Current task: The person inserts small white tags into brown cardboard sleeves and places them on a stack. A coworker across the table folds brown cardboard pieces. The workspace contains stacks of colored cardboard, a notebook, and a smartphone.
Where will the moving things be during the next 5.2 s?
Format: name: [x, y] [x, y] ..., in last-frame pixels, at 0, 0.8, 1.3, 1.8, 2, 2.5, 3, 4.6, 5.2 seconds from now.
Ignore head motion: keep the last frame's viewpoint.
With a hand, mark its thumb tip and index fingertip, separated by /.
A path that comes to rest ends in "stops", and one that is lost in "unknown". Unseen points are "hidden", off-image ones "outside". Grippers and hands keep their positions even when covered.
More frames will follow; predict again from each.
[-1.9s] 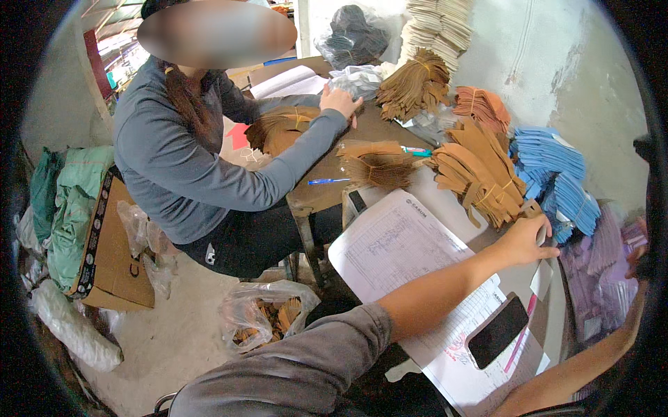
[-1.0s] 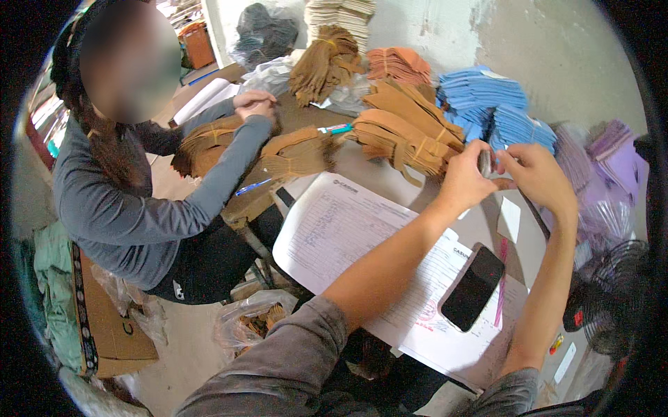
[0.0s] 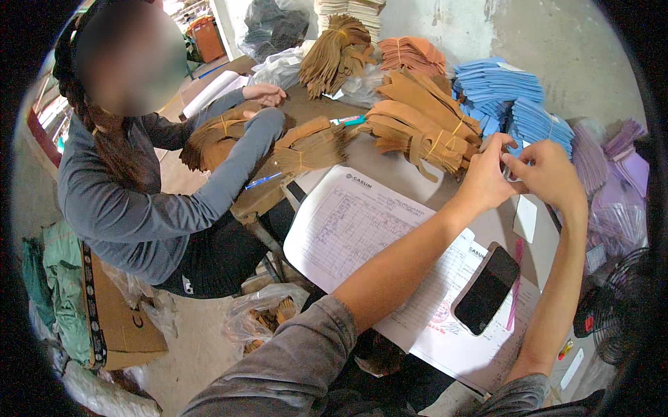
stack of grey and white tags: [505, 169] [516, 163] [519, 167] [539, 173] [544, 172] [545, 167] [536, 177] [533, 151] [533, 157]
left hand: [527, 189]/[509, 141] [526, 193]/[518, 139] [514, 188]/[514, 144] [525, 185]/[519, 168] [526, 181]/[517, 173] [529, 183]/[522, 171] [519, 185]/[515, 174] [521, 169]/[516, 167] [518, 164]/[512, 164]
right hand: [510, 157]/[526, 174] [518, 163]/[529, 173] [528, 155]/[541, 159] [553, 168]/[556, 153] [560, 164]/[563, 153] [560, 162]/[562, 149] [554, 179]/[559, 179] [564, 186]/[565, 141] [558, 192]/[559, 152]

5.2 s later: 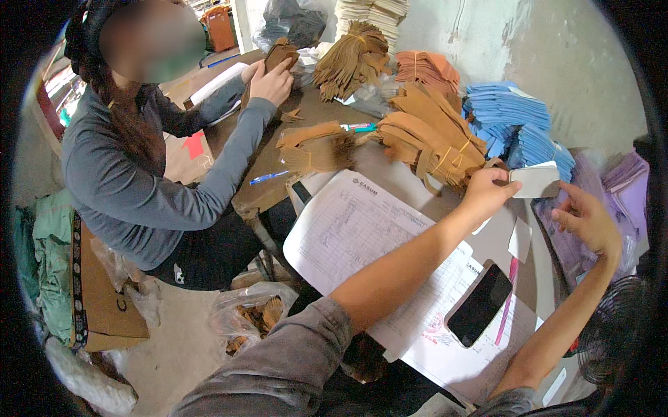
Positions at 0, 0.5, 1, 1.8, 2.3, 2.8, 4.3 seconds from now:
stack of grey and white tags: [534, 181] [534, 190] [523, 200] [515, 164] [508, 148] [500, 147] [486, 140]
grey cardboard card: hidden hidden [536, 222] [538, 205] [525, 197] [526, 200] [530, 164]
left hand: [519, 186]/[513, 186] [517, 200]/[509, 195] [512, 219]/[504, 206] [522, 194]/[523, 185] [519, 175]/[518, 169] [515, 170]/[515, 169] [500, 148]/[503, 149]
right hand: [555, 217]/[559, 179] [562, 213]/[560, 181] [549, 215]/[542, 183] [553, 199]/[552, 153] [537, 191]/[538, 178] [531, 185]/[539, 184] [535, 172]/[539, 155]

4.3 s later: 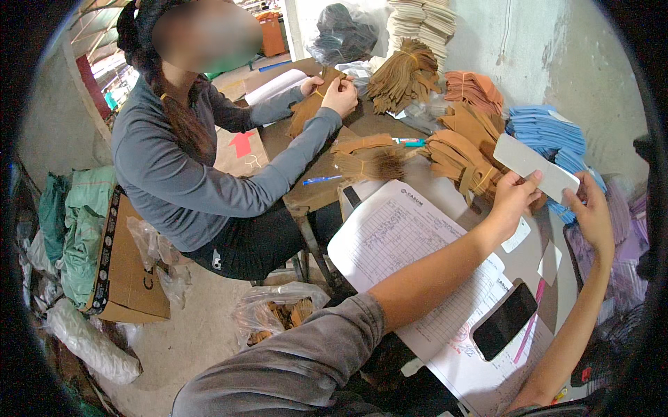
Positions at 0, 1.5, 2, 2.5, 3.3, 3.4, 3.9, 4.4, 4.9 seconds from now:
stack of grey and white tags: [525, 162] [526, 160] [524, 159] [522, 159] [530, 163] [529, 161] [537, 165] [540, 168] [542, 169]
left hand: [537, 170]/[540, 171] [542, 177]/[544, 174] [542, 176]/[542, 177] [540, 174]/[542, 172] [543, 185]/[541, 176] [542, 183]/[540, 176] [550, 188]/[547, 177] [552, 192]/[548, 186] [554, 193]/[551, 182]
right hand: [568, 195]/[572, 179] [554, 184]/[558, 173] [561, 180]/[563, 175] [558, 185]/[561, 177] [553, 185]/[557, 178] [554, 184]/[557, 176] [559, 190]/[560, 184] [561, 193]/[563, 188] [563, 195]/[564, 191]

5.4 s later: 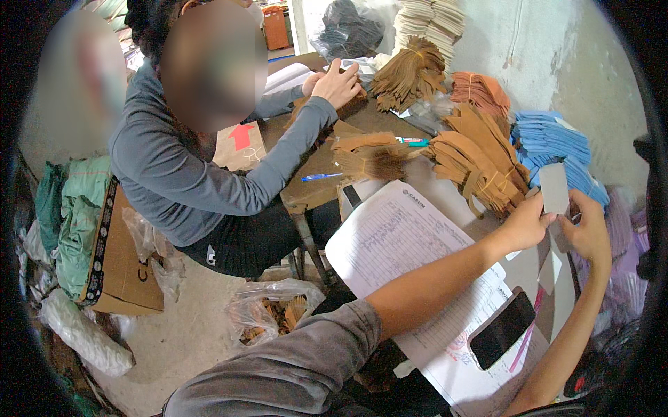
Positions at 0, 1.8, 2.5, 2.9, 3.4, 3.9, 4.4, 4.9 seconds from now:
stack of grey and white tags: [553, 189] [542, 224] [543, 215] [543, 217] [542, 215] [541, 223] [544, 217] [545, 217]
grey cardboard card: [562, 234] [578, 190] [570, 197] [577, 193] [586, 179] [562, 207] [574, 203] [573, 201]
left hand: [554, 213]/[554, 194] [542, 226]/[540, 215] [549, 224]/[543, 215] [549, 225]/[543, 217] [547, 223]/[543, 213] [544, 230]/[540, 219] [547, 223]/[545, 214] [545, 223]/[546, 212]
right hand: [562, 214]/[565, 203] [589, 181]/[595, 180] [584, 187]/[590, 182] [593, 184]/[598, 173] [599, 180]/[605, 164] [582, 196]/[585, 181] [592, 194]/[596, 179] [596, 190]/[600, 176]

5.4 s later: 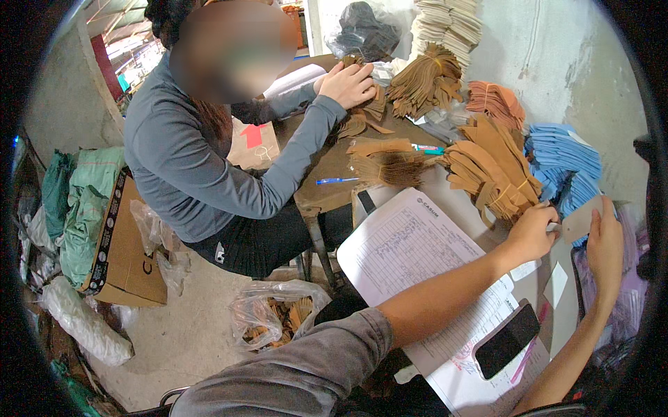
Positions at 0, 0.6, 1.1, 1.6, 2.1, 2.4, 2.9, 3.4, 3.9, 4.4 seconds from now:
stack of grey and white tags: [552, 226] [554, 228] [555, 231] [554, 232] [548, 187] [541, 175] [534, 167] [540, 166] [551, 172] [537, 169]
grey cardboard card: [581, 219] [583, 222] [584, 225] [583, 223] [605, 177] [600, 178] [582, 170] [591, 174] [596, 177] [562, 183]
left hand: [553, 234]/[553, 225] [554, 234]/[557, 223] [554, 236]/[556, 228] [550, 239]/[552, 233] [540, 169]/[545, 170] [528, 158]/[539, 158] [519, 156]/[529, 153] [524, 156]/[533, 157] [535, 160]/[543, 161] [526, 157]/[536, 153]
right hand: [598, 210]/[601, 197] [600, 215]/[603, 200] [601, 218]/[604, 202] [601, 215]/[605, 199] [620, 185]/[628, 171] [611, 187]/[620, 175] [597, 184]/[597, 171] [604, 189]/[611, 176] [605, 192]/[612, 177] [567, 185]/[565, 174]

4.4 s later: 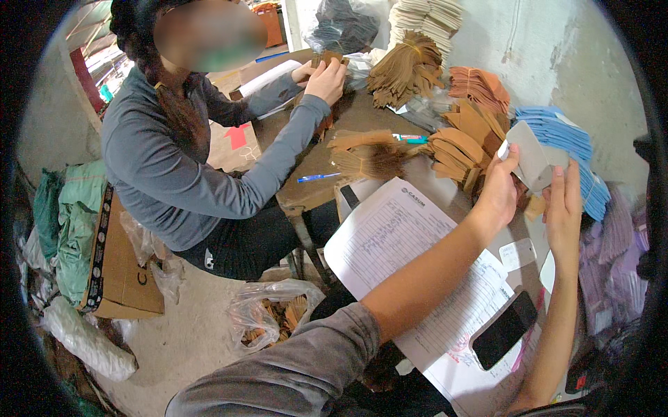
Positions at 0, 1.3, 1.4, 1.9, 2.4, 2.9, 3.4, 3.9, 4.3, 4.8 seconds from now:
stack of grey and white tags: [525, 153] [515, 180] [515, 180] [512, 181] [511, 183] [500, 189] [499, 191] [502, 191] [503, 189] [495, 189]
grey cardboard card: [552, 167] [542, 180] [542, 180] [589, 153] [571, 152] [525, 188] [527, 190] [526, 189] [522, 181] [558, 164]
left hand: [513, 141]/[524, 137] [494, 149]/[523, 150] [493, 150]/[523, 151] [485, 151]/[515, 146] [485, 151]/[517, 148] [486, 152]/[509, 156] [483, 152]/[507, 153] [486, 153]/[509, 156] [486, 154]/[508, 157] [483, 150]/[503, 152]
right hand: [558, 168]/[554, 157] [544, 180]/[545, 167] [543, 180]/[545, 167] [600, 175]/[603, 165] [582, 172]/[579, 171] [537, 189]/[542, 181] [536, 192]/[540, 180] [532, 190]/[538, 183] [534, 184]/[540, 179] [569, 175]/[577, 165]

